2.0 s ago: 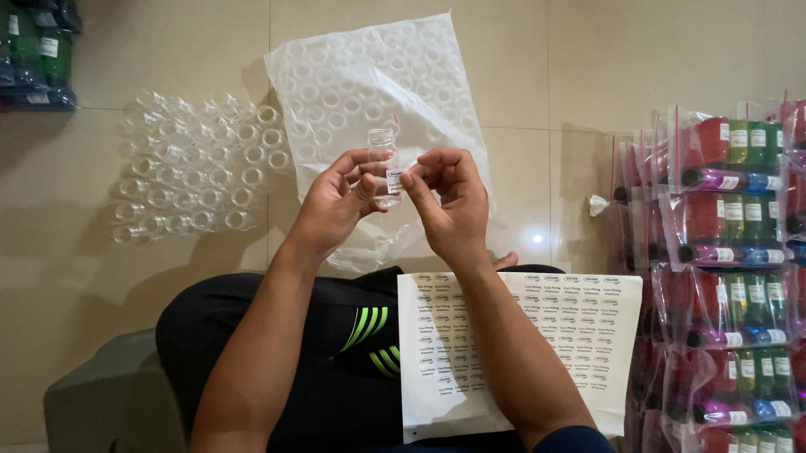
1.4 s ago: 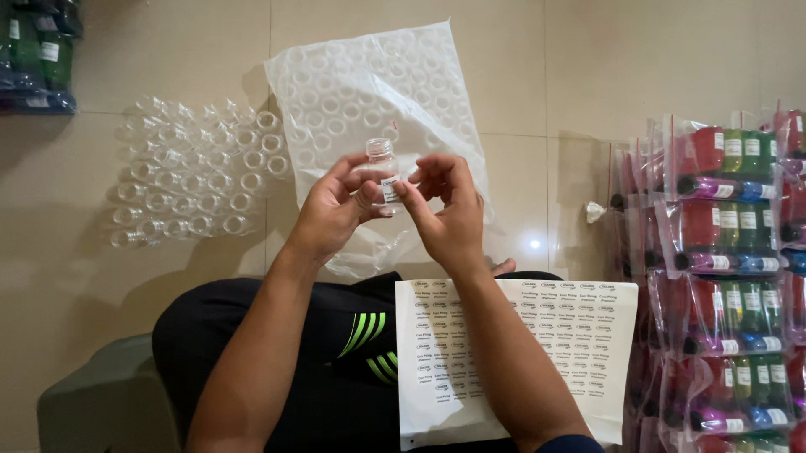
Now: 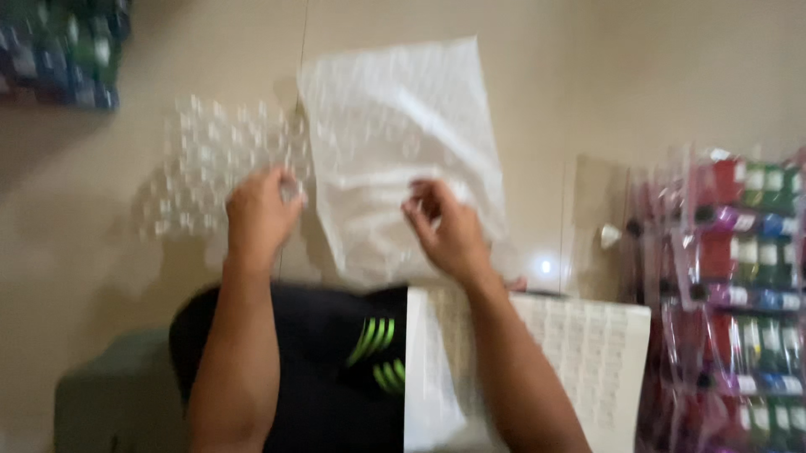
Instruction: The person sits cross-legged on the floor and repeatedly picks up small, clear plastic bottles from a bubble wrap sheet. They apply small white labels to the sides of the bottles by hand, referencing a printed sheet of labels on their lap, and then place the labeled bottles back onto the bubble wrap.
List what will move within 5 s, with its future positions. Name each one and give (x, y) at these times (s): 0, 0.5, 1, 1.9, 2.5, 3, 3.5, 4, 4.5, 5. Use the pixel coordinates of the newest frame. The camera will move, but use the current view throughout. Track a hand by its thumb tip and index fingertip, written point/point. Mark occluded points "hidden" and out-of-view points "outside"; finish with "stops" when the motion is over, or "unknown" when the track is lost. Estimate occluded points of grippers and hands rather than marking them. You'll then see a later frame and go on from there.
small clear plastic bottle: hidden hidden hidden hidden hidden (435, 282) (430, 282) (398, 296) (393, 302) (411, 267)
printed sheet of labels: (524, 375) (524, 375) (524, 375) (524, 375) (524, 375) (521, 369) (508, 374) (517, 381) (515, 380) (526, 379)
small white label: hidden hidden hidden hidden hidden hidden hidden hidden (452, 310) (444, 237)
left hand: (298, 197)/(291, 182) (299, 196)/(295, 179) (297, 194)/(294, 177) (418, 247)/(424, 243) (417, 187)/(411, 194) (458, 304)/(448, 302) (445, 288)/(444, 302) (416, 316)/(407, 308) (417, 311)/(410, 306) (434, 267)/(441, 252)
right hand: (408, 208)/(415, 188) (406, 212)/(409, 194) (405, 218)/(404, 208) (429, 230)/(445, 208) (423, 225)/(437, 206) (548, 162)/(538, 166) (568, 316)/(570, 293) (462, 319)/(456, 305) (462, 315)/(455, 318) (459, 236)/(462, 226)

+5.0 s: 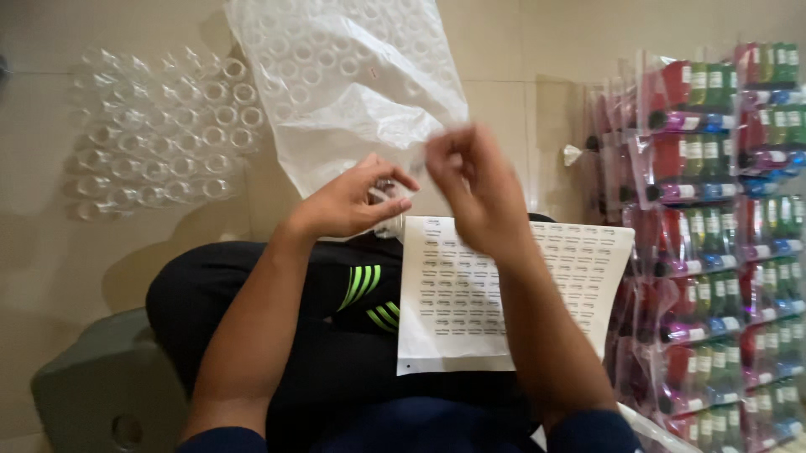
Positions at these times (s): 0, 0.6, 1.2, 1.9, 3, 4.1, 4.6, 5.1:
small clear plastic bottle: (387, 208) (329, 122) (356, 113) (360, 117) (364, 118) (235, 173) stops
small white label: (419, 164) (391, 121) (382, 122) (378, 126) (370, 128) hidden hidden hidden
left hand: (409, 203)/(414, 189) (325, 105)/(320, 87) (351, 124)/(347, 92) (346, 124)/(359, 104) (347, 125)/(364, 106) (247, 176)/(228, 163) (244, 180)/(235, 161) (244, 183)/(234, 162)
right hand: (435, 161)/(436, 150) (399, 106)/(402, 98) (390, 118)/(398, 90) (386, 122)/(401, 98) (381, 122)/(398, 100) (366, 157)/(363, 126) (367, 164)/(360, 140) (366, 168)/(362, 149)

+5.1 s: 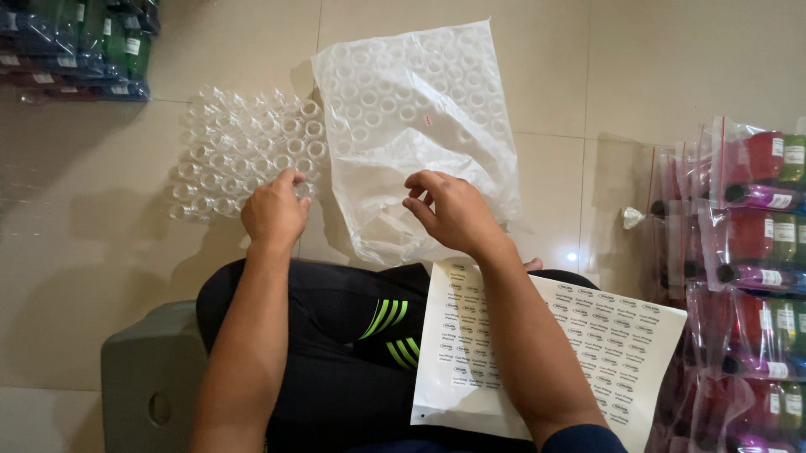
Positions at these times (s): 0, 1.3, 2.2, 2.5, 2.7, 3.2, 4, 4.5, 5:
printed sheet of labels: (542, 357) (503, 374) (539, 413) (538, 412) (530, 403) (538, 393) stops
small white label: hidden hidden hidden hidden (483, 338) (521, 335) (541, 334) (488, 203) (430, 189)
left hand: (304, 203)/(300, 184) (450, 311)/(426, 290) (465, 338)/(475, 340) (470, 339)/(476, 339) (465, 329)/(469, 332) (421, 228)/(418, 226) (406, 218)/(421, 208) (406, 197)/(408, 166) (382, 185)/(370, 153)
right hand: (409, 205)/(408, 187) (678, 287)/(644, 250) (491, 350)/(494, 334) (490, 348)/(494, 340) (486, 343)/(487, 342) (533, 339)/(535, 335) (557, 328)/(557, 327) (506, 196)/(509, 186) (435, 187)/(444, 168)

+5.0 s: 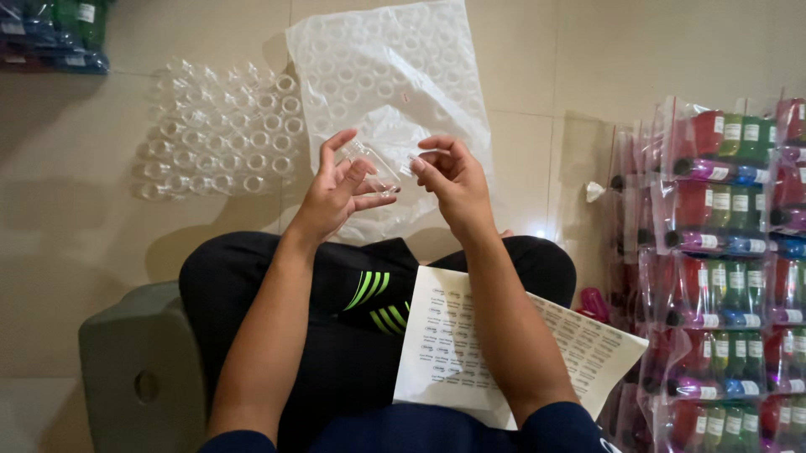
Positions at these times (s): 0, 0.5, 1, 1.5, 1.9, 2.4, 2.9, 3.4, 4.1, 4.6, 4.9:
small clear plastic bottle: (373, 169) (383, 162) (390, 156) (390, 156) (392, 158) (393, 159) (392, 165) (348, 188) (284, 187) (278, 183) (273, 183)
small white label: (409, 165) (406, 166) (403, 167) (400, 168) (399, 169) (398, 169) (394, 171) hidden hidden hidden hidden
left hand: (362, 161)/(349, 130) (373, 159)/(369, 133) (374, 158)/(384, 137) (383, 164)/(386, 136) (385, 165)/(386, 135) (386, 167)/(387, 137) (390, 168)/(391, 141) (350, 196)/(339, 175) (285, 197)/(272, 181) (279, 192)/(267, 177) (274, 193)/(261, 178)
right hand: (414, 164)/(423, 145) (414, 163)/(415, 157) (409, 162)/(411, 153) (405, 166)/(418, 148) (403, 166)/(417, 150) (403, 166)/(419, 152) (394, 169)/(410, 153) (365, 209)/(366, 180) (379, 203)/(378, 181) stops

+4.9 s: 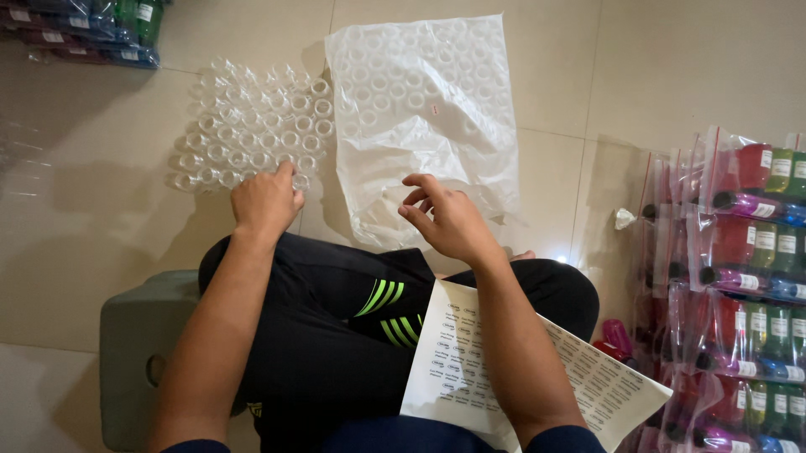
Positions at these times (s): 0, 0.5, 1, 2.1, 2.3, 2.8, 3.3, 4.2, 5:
printed sheet of labels: (526, 376) (526, 376) (526, 376) (521, 372) (524, 380) (521, 379) (521, 374) (496, 363) (496, 363)
left hand: (300, 194)/(289, 178) (302, 191)/(288, 170) (329, 213)/(334, 180) (469, 307)/(466, 283) (474, 314)/(486, 287) (551, 311)/(553, 306) (552, 312)/(562, 312) (411, 186)/(411, 162) (400, 132)/(397, 130)
right hand: (405, 213)/(406, 184) (408, 213)/(407, 186) (407, 216)/(407, 188) (795, 313)/(783, 302) (622, 345)/(628, 322) (584, 338)/(595, 319) (576, 337)/(579, 329) (609, 357)/(601, 357) (567, 343)/(568, 336)

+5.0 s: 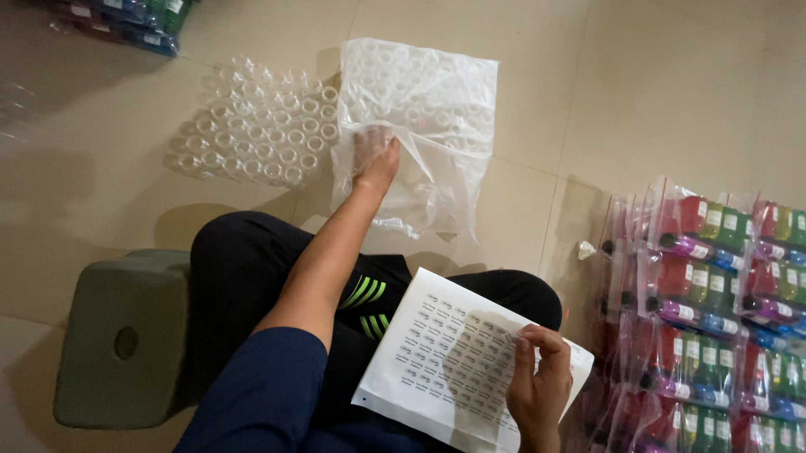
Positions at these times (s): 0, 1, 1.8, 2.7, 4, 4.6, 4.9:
small clear plastic bottle: hidden hidden (382, 141) (406, 139) (411, 147) (409, 155) (387, 153)
small white label: (520, 335) (452, 275) (444, 160) (423, 153) (416, 157) (412, 156) hidden
left hand: (392, 146)/(390, 144) (371, 213)/(382, 202) (382, 137)/(401, 127) (397, 139)/(410, 132) (404, 147)/(417, 138) (409, 153)/(419, 145) (396, 152)/(396, 136)
right hand: (527, 342)/(528, 337) (467, 267)/(474, 265) (448, 155)/(453, 147) (429, 151)/(431, 146) (420, 153)/(436, 146) (413, 156)/(428, 145) (394, 170)/(411, 150)

